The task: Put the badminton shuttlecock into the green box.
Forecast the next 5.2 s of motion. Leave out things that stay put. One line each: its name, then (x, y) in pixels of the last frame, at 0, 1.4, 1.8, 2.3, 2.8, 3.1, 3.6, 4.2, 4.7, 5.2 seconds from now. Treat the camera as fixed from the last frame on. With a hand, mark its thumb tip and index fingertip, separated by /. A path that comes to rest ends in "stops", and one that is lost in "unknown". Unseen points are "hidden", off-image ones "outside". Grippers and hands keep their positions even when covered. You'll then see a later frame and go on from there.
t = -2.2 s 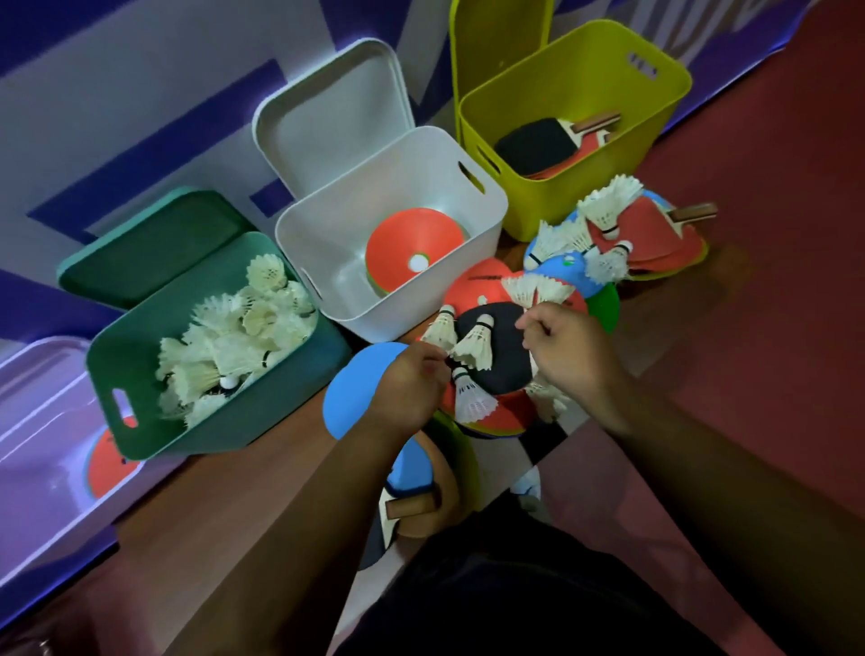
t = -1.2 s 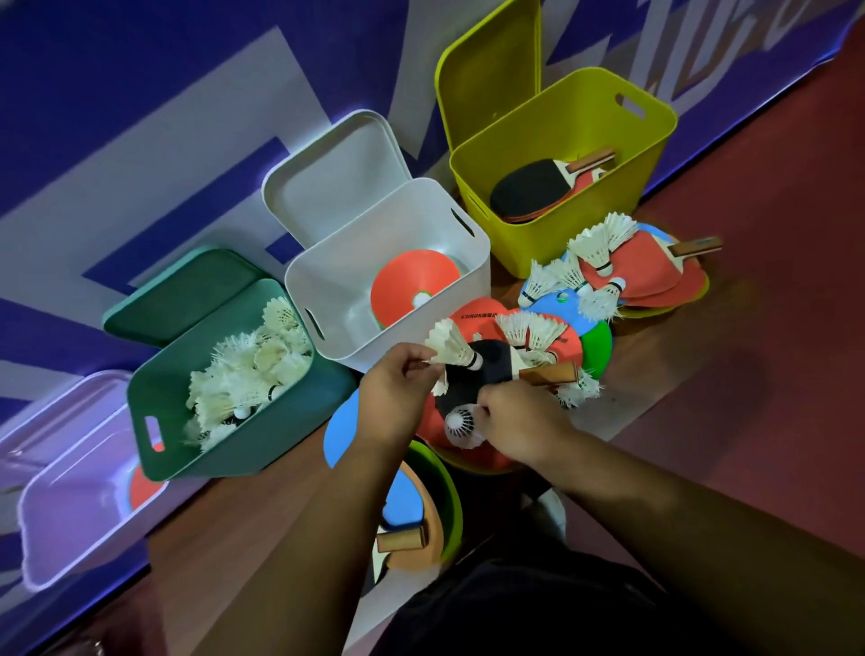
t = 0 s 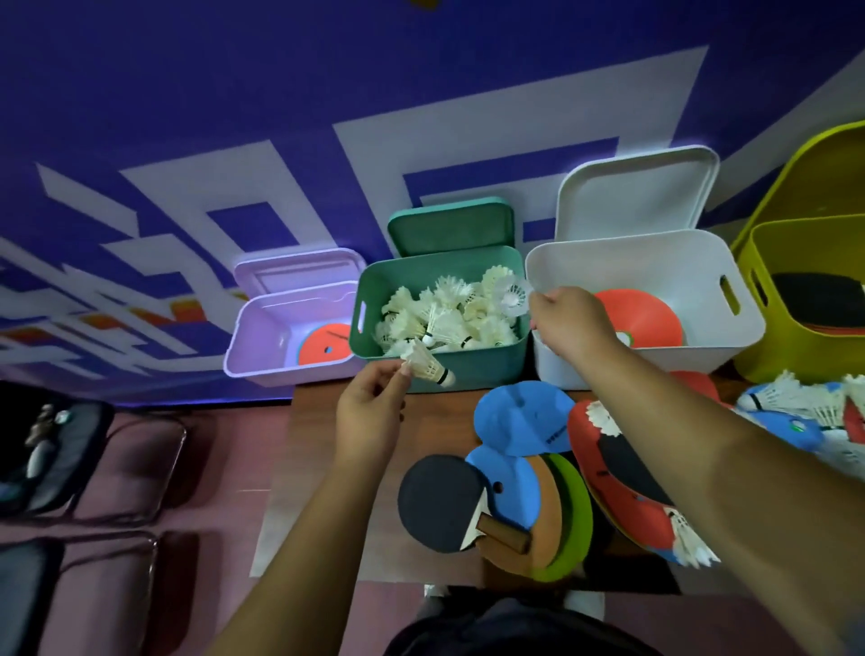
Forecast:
white feather shuttlecock: (427, 364) (387, 311) stops
white feather shuttlecock: (603, 418) (603, 418) (603, 418) (614, 410) (641, 390) (651, 381) (517, 328) (361, 322) (380, 342) (377, 339)
white feather shuttlecock: (757, 443) (757, 443) (757, 443) (739, 432) (734, 438) (747, 403) (582, 317) (437, 317) stops
left hand: (406, 369)/(411, 373) (468, 348)/(479, 356) (570, 399)/(579, 400) (587, 432)/(615, 410) (647, 403)/(642, 402) (655, 389)/(649, 390) (519, 337)/(514, 344) (357, 329)/(355, 337) (370, 349)/(374, 330) (364, 349)/(368, 334)
right hand: (539, 298)/(535, 329) (564, 363)/(551, 375) (683, 416)/(665, 429) (770, 448)/(749, 448) (763, 442)/(767, 434) (792, 405)/(787, 400) (613, 320)/(609, 317) (447, 308)/(447, 312) (444, 301)/(442, 303) (424, 282)/(418, 283)

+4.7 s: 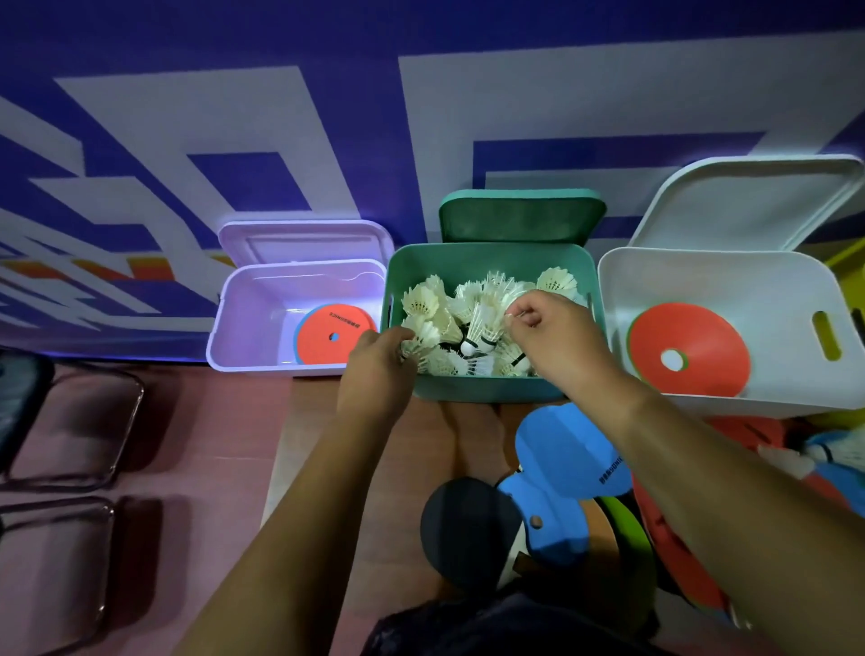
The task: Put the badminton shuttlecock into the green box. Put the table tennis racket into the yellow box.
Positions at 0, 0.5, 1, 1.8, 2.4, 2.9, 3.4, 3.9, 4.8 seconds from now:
black table tennis racket: (724, 511) (724, 511) (724, 511) (723, 508) (708, 499) (738, 464) outside outside outside
left hand: (407, 364)/(411, 339) (400, 364)/(404, 344) (507, 375)/(515, 363) (709, 498)/(714, 483) (728, 497)/(719, 486) (723, 435)/(716, 435) (844, 416)/(830, 431) outside (796, 500)/(799, 499)
right hand: (513, 319)/(510, 321) (486, 290)/(476, 288) (623, 351)/(609, 348) (826, 552)/(823, 535) (804, 549)/(804, 522) outside outside outside outside

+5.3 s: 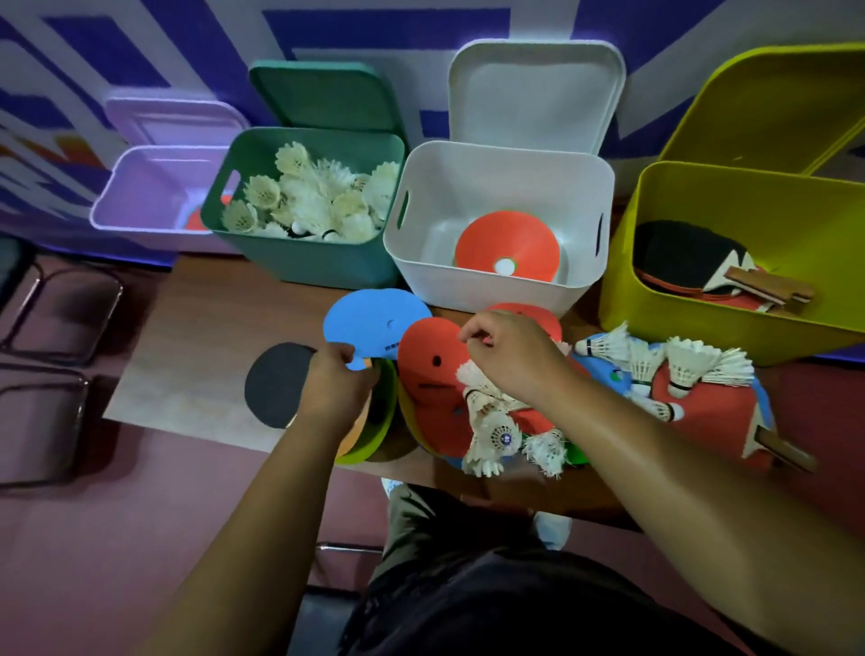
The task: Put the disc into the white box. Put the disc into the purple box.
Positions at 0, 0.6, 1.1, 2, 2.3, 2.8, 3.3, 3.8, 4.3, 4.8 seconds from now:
stacked orange and yellow-green discs: (365, 418) (372, 391) (370, 386) (442, 316) (476, 289) (506, 279) (528, 264) (527, 233) (507, 249) (507, 249)
left hand: (374, 368)/(351, 349) (367, 429)/(370, 427) (345, 399)/(342, 410) (374, 308)/(351, 289) (407, 287)/(404, 255) (440, 274)/(449, 246) (465, 245)/(476, 242) (455, 266)/(464, 258) (417, 322)/(416, 310) (417, 404)/(409, 401)
right hand: (476, 342)/(459, 343) (391, 383)/(398, 396) (331, 336)/(372, 370) (488, 290)/(479, 279) (525, 262)/(519, 254) (581, 287)/(569, 273) (606, 280)/(593, 277) (580, 244)/(569, 245) (558, 291)/(539, 290) (493, 363)/(475, 364)

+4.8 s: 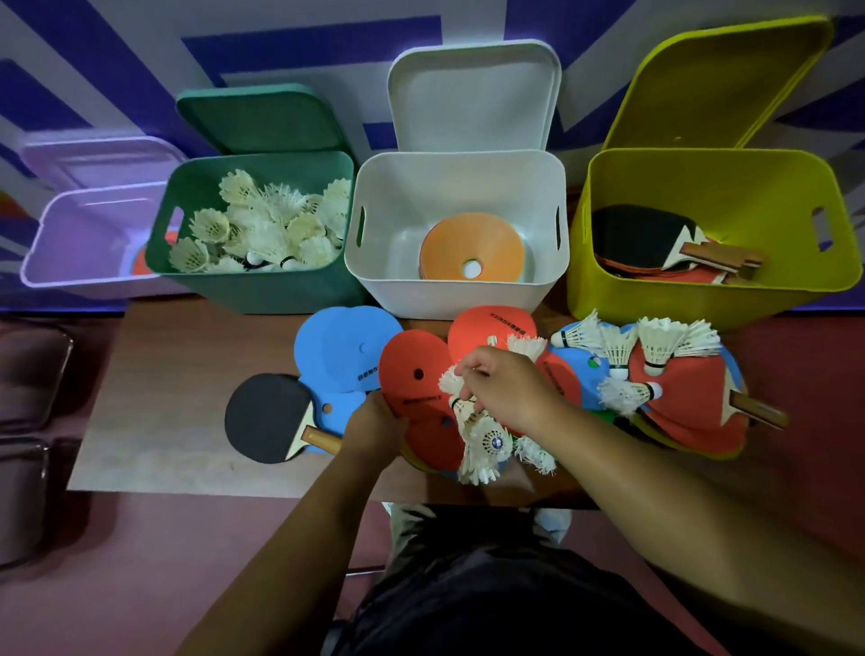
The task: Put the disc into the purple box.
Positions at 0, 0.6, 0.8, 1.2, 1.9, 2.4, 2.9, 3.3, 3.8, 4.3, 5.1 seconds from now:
pair of flat blue discs: (347, 348) (347, 348) (347, 348) (347, 348) (336, 337) (291, 312) (356, 300) (405, 341) (402, 341) (380, 329) (323, 337)
flat blue disc: (335, 407) (335, 407) (335, 407) (335, 407) (335, 407) (335, 407) (335, 407) (335, 407) (326, 403) (268, 331) (318, 352)
flat red disc: (416, 371) (411, 365) (388, 356) (398, 343) (409, 330) stops
left hand: (404, 422)/(395, 420) (397, 403)/(382, 406) (370, 389)/(359, 395) (359, 380)/(369, 388) (329, 348)/(322, 347) (259, 316)/(263, 299) (276, 348)/(275, 344) (311, 388)/(295, 372) (286, 371)/(291, 373) (228, 328)/(226, 336) (269, 366)/(261, 351)
right hand: (474, 371)/(457, 375) (459, 396)/(450, 406) (460, 385)/(451, 394) (413, 376)/(405, 382) (355, 367)/(342, 369) (314, 320)/(341, 301) (346, 297)/(352, 275) (400, 337)/(403, 319) (392, 337)/(394, 318) (372, 332)/(371, 313) (318, 342)/(316, 302)

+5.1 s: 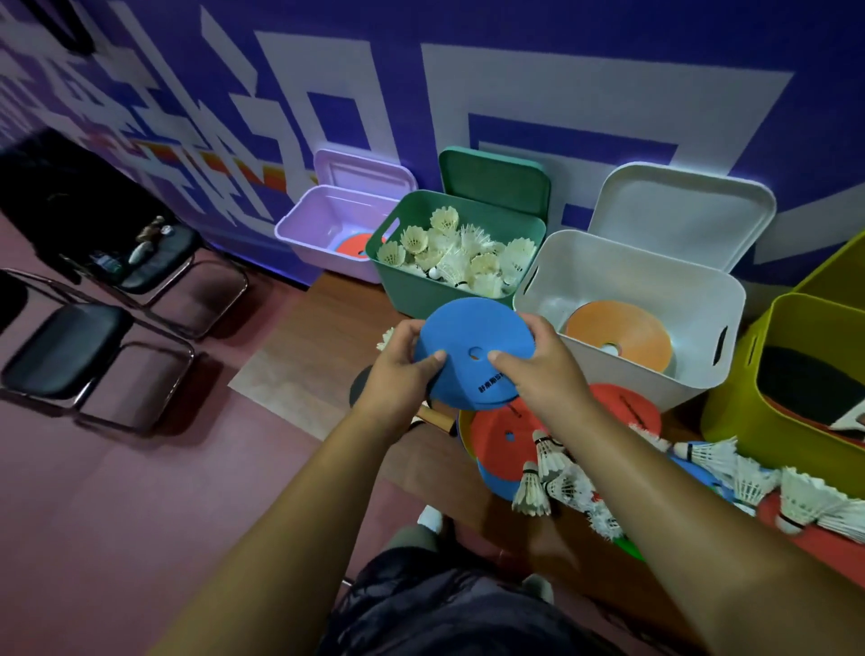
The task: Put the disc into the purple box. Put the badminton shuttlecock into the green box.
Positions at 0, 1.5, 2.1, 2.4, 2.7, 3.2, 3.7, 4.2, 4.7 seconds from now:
pair of flat blue discs: (474, 352) (348, 254) (351, 244) stops
flat blue disc: (472, 360) (343, 251) (351, 245) stops
white feather shuttlecock: (387, 339) (387, 339) (387, 339) (387, 339) (387, 339) (406, 347) (412, 310) (417, 232) (419, 208)
white feather shuttlecock: (477, 349) (477, 349) (477, 349) (477, 349) (477, 349) (489, 354) (480, 354) (462, 323) (457, 294)
left hand: (445, 351)/(444, 338) (277, 219)/(289, 216) (291, 239)/(298, 238) (302, 258)/(307, 260) (347, 323)/(354, 324) (395, 349)/(392, 350) (400, 306)/(393, 311) (397, 222)/(394, 234) (392, 206)/(403, 208)
right hand: (491, 349)/(503, 318) (337, 228)/(347, 223) (338, 232)/(332, 236) (331, 255)/(323, 258) (390, 322)/(382, 325) (488, 350)/(516, 349) (472, 358)/(473, 363) (469, 316)/(467, 318) (460, 287)/(458, 290)

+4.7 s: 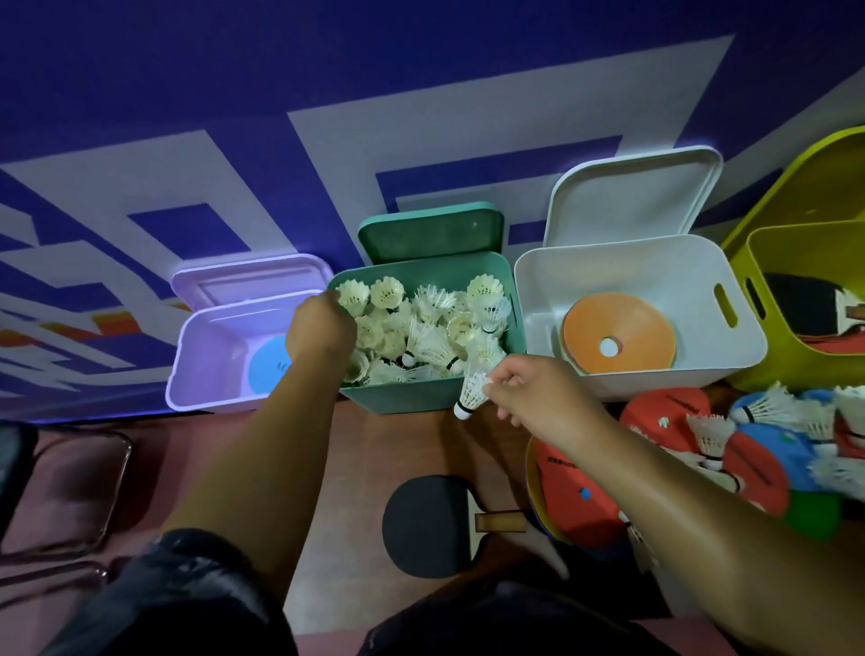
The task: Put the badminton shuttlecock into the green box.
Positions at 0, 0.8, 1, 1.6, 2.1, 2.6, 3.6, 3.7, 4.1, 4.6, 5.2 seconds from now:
white feather shuttlecock: (474, 387) (493, 320) (499, 318) (499, 318) (499, 318) (499, 318) hidden hidden hidden hidden hidden
white feather shuttlecock: (629, 446) (629, 446) (629, 446) (629, 446) (627, 454) (603, 423) (378, 351) (377, 347) (358, 358) (355, 345) (355, 345)
white feather shuttlecock: (676, 466) (676, 466) (676, 466) (676, 466) (671, 462) (630, 449) (482, 319) (478, 321) (478, 295) (475, 289) (475, 289)
left hand: (332, 315)/(342, 310) (383, 349)/(395, 341) (443, 372)/(455, 370) (607, 480)/(615, 469) (623, 467)/(623, 471) (607, 435)/(602, 436) (356, 356)/(360, 364) (350, 347)/(357, 349) (339, 344)/(343, 334) (379, 356)/(385, 340) (563, 411)/(582, 412)
right hand: (489, 386)/(491, 391) (503, 339)/(497, 346) (530, 354)/(522, 358) (716, 469)/(708, 468) (715, 494)/(706, 497) (672, 449)/(670, 466) (492, 302)/(484, 311) (483, 300)/(475, 312) (472, 277)/(471, 291) (478, 305)/(466, 310) (679, 372)/(666, 369)

